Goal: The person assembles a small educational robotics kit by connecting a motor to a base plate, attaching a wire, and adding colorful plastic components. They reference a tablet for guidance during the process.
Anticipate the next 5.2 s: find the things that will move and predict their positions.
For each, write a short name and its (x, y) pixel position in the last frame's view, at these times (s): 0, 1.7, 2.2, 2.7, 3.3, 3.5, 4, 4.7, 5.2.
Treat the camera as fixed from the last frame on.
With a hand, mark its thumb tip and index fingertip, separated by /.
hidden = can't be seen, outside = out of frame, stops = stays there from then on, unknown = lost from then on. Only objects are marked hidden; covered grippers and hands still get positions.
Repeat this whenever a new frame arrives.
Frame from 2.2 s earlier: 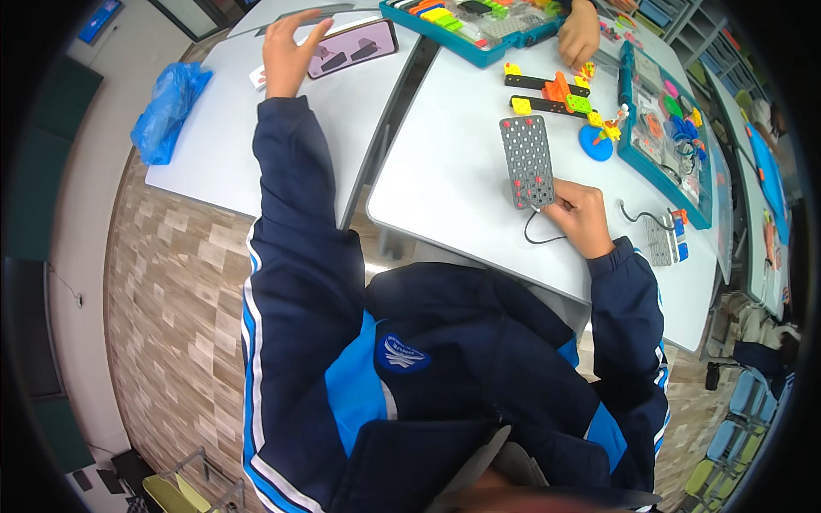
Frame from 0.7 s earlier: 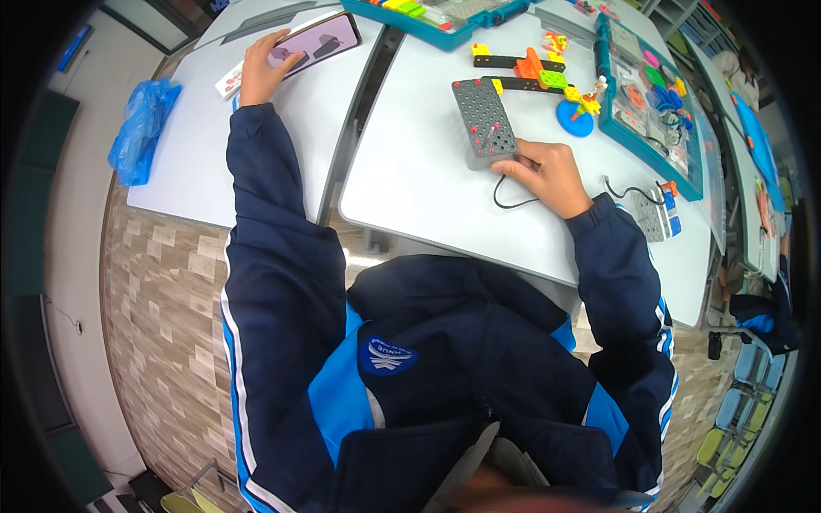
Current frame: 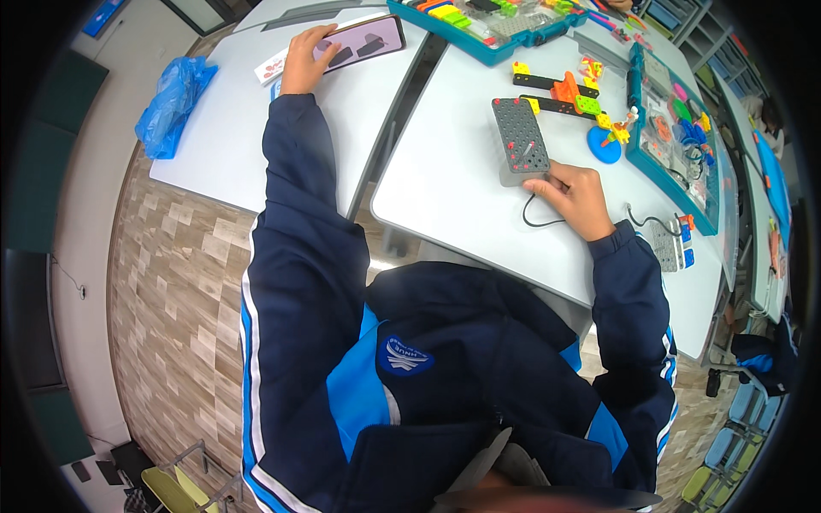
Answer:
dark gray perforated base plate: (521, 136) hidden (519, 136) (519, 136) (519, 136) (519, 137) (553, 147) (548, 166) (548, 164)
light gray motor with black cable: (520, 177) hidden (520, 178) (520, 178) (519, 179) (522, 180) (566, 168) (584, 188) (588, 189)
thin metal axle: (526, 151) hidden (525, 150) (526, 150) (525, 150) (525, 152) (543, 122) (530, 157) (530, 163)
left hand: (340, 45)/(335, 26) (335, 46)/(333, 29) (337, 43)/(335, 26) (336, 43)/(334, 25) (336, 43)/(333, 24) (345, 22)/(337, 3) (551, 184)/(575, 135) (564, 216)/(562, 151) (568, 208)/(565, 146)

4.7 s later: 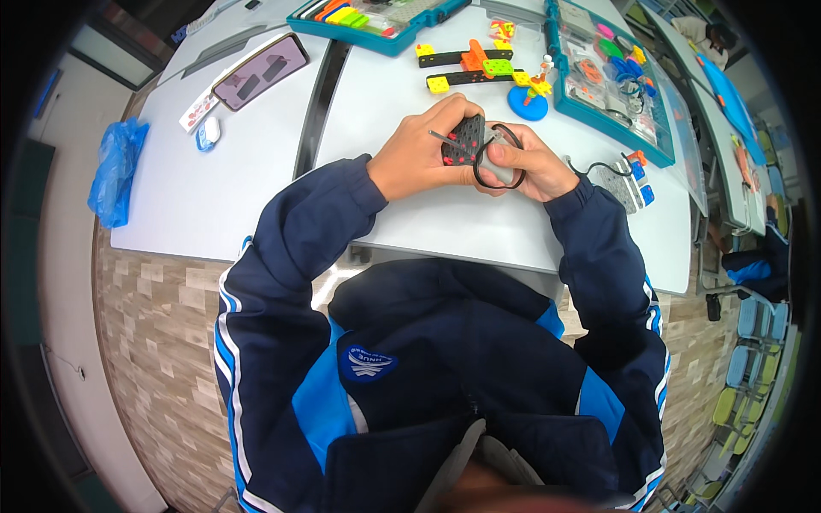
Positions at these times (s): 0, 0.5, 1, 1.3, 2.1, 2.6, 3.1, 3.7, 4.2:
dark gray perforated base plate: (463, 141) (463, 139) (449, 132) (416, 101) (423, 135) (442, 161) (438, 158) (452, 158) (456, 158)
light gray motor with black cable: (498, 154) (501, 155) (492, 146) (520, 126) (494, 140) (497, 143) stops
thin metal axle: (443, 137) (443, 143) (445, 128) (446, 118) (437, 115) (431, 113) (427, 114) (433, 118) hidden
left hand: (491, 187)/(476, 121) (495, 178)/(476, 116) (483, 172)/(471, 111) (453, 127)/(443, 88) (411, 77)/(462, 115) (445, 96)/(473, 158) (451, 98)/(473, 143) (465, 110)/(466, 122) (472, 127)/(473, 127)
right hand: (492, 146)/(462, 143) (494, 129)/(472, 143) (495, 131)/(471, 141) (522, 114)/(497, 116) (497, 115)/(504, 97) (471, 137)/(471, 125) (473, 137)/(477, 123) (480, 128)/(475, 120) (488, 128)/(484, 123)

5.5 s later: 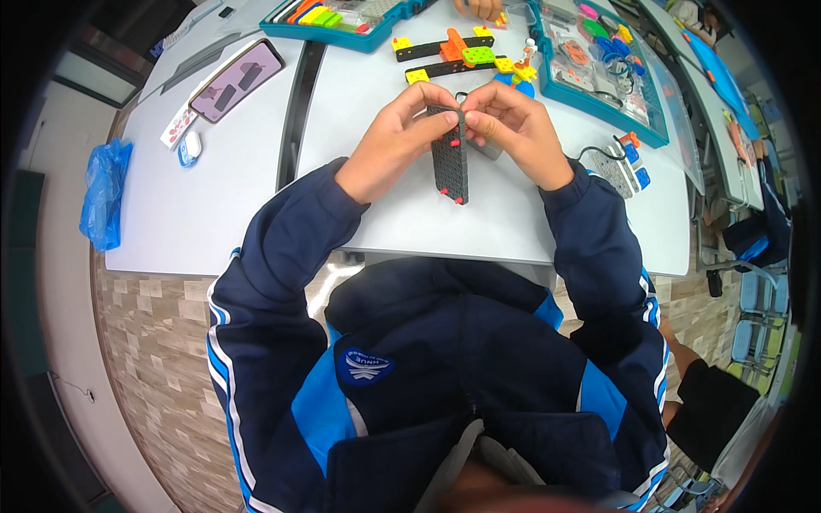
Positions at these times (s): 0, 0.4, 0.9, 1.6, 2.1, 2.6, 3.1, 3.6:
dark gray perforated base plate: (449, 155) (443, 142) (436, 146) (435, 158) (442, 149) (438, 156) (441, 163) (425, 149)
left hand: (453, 116)/(455, 106) (427, 94)/(443, 91) (444, 113)/(446, 102) (450, 117)/(449, 114) (439, 101)/(457, 117) (452, 118)/(455, 125) (447, 112)/(456, 133) (442, 110)/(443, 118)
right hand: (467, 118)/(463, 113) (510, 87)/(498, 79) (512, 110)/(513, 102) (465, 122)/(453, 123) (488, 106)/(475, 111) (479, 113)/(459, 114) (470, 128)/(466, 121) (489, 105)/(474, 113)

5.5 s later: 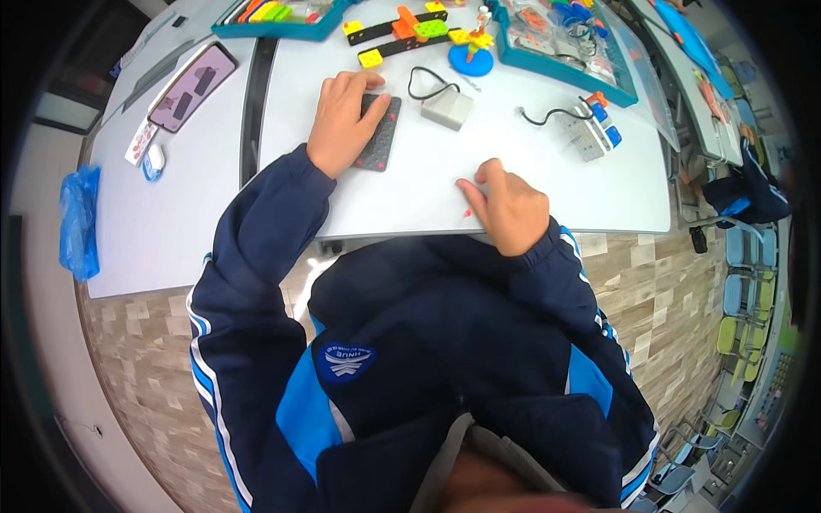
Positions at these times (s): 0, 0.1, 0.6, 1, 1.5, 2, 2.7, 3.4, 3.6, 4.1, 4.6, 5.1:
dark gray perforated base plate: (377, 133) (392, 158) stops
light gray motor with black cable: (446, 109) (446, 109) (446, 109) (446, 109) (446, 109) (446, 109) (460, 101) (438, 109) (452, 92) (454, 86) (446, 95) (445, 98)
small red connector pin: (468, 213) (345, 298) (345, 298) (345, 298) hidden hidden hidden hidden hidden hidden hidden hidden
left hand: (387, 101)/(381, 81) (385, 100)/(379, 82) (387, 89)/(386, 68) (309, 292)/(325, 276) (312, 291)/(336, 268) (318, 279)/(334, 268) (456, 101)/(418, 100) (443, 126)/(425, 90) (436, 108)/(449, 78) (449, 102)/(449, 70) (455, 108)/(450, 79) (453, 111)/(449, 84)
right hand: (454, 184)/(480, 174) (461, 183)/(484, 180) (427, 259)/(434, 253) (429, 284)/(433, 279) (353, 306)/(353, 299) (357, 319)/(361, 312) (474, 65)/(480, 72) (485, 93)/(485, 105) (535, 47)/(523, 59) (476, 68)/(471, 71) (466, 86)/(472, 81) (463, 93)/(466, 89)

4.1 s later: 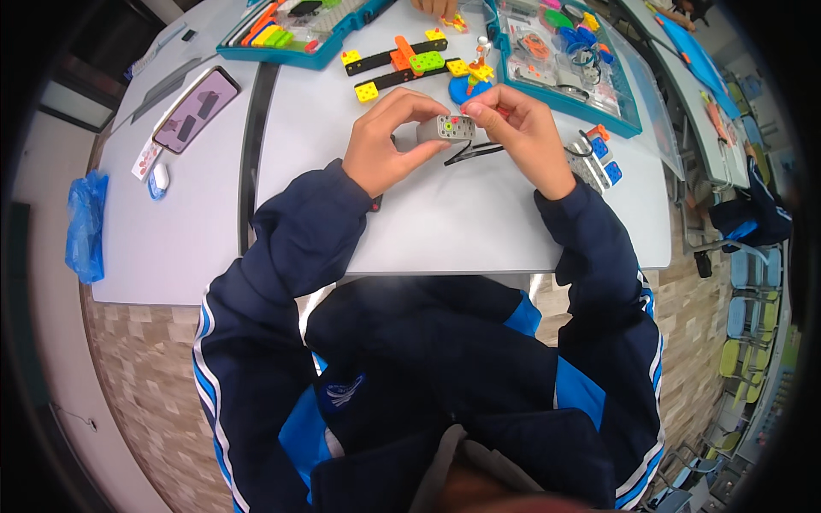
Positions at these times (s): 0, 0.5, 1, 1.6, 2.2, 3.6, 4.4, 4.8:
light gray motor with black cable: (446, 128) (438, 139) (438, 141) (452, 134) (453, 140) (436, 145) (448, 135) (447, 135)
left hand: (442, 144)/(443, 111) (448, 151)/(443, 121) (446, 154)/(442, 125) (447, 152)/(439, 120) (450, 155)/(442, 125) (452, 156)/(440, 130) stops
right hand: (469, 110)/(465, 111) (459, 128)/(465, 123) (456, 136)/(460, 131) (509, 101)/(481, 84) (486, 106)/(479, 100) (458, 141)/(457, 136) (468, 131)/(462, 119) (479, 142)/(459, 135)

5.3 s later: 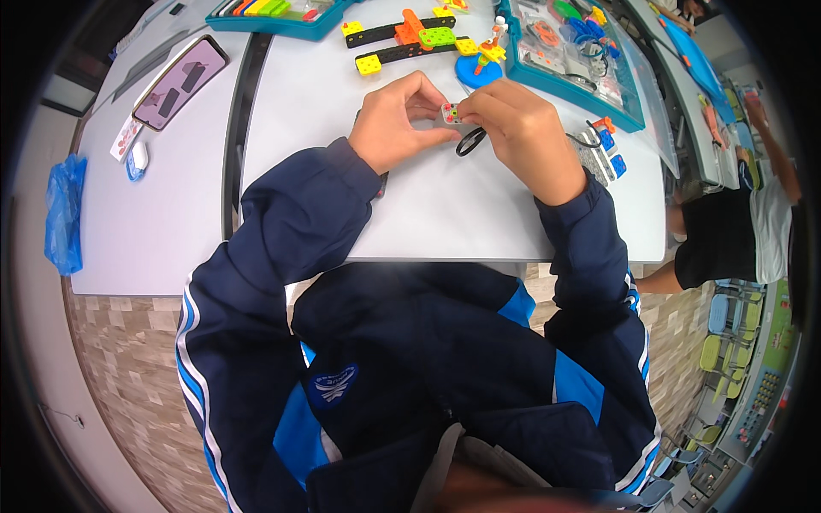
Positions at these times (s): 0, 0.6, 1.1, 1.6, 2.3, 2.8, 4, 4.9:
dark gray perforated base plate: (382, 186) (382, 186) (382, 186) (382, 186) (382, 186) (373, 166) (412, 222) (414, 109)
light gray motor with black cable: (450, 114) (460, 119) (463, 128) (458, 127) (456, 134) (464, 125) (477, 130) (495, 123)
thin metal axle: hidden hidden hidden hidden (467, 108) (493, 73) (453, 77) (443, 96)
left hand: (451, 136)/(442, 109) (452, 138)/(441, 112) (450, 148)/(444, 122) (452, 148)/(443, 122) (425, 149)/(422, 94) (373, 152)/(372, 110) (385, 233)/(425, 198) (407, 116)/(404, 87)
right hand: (482, 122)/(470, 109) (487, 91)/(489, 84) (495, 97)/(491, 91) (466, 118)/(475, 115) (469, 130)/(472, 99) (476, 130)/(460, 110) (488, 102)/(464, 121) (492, 113)/(499, 114)

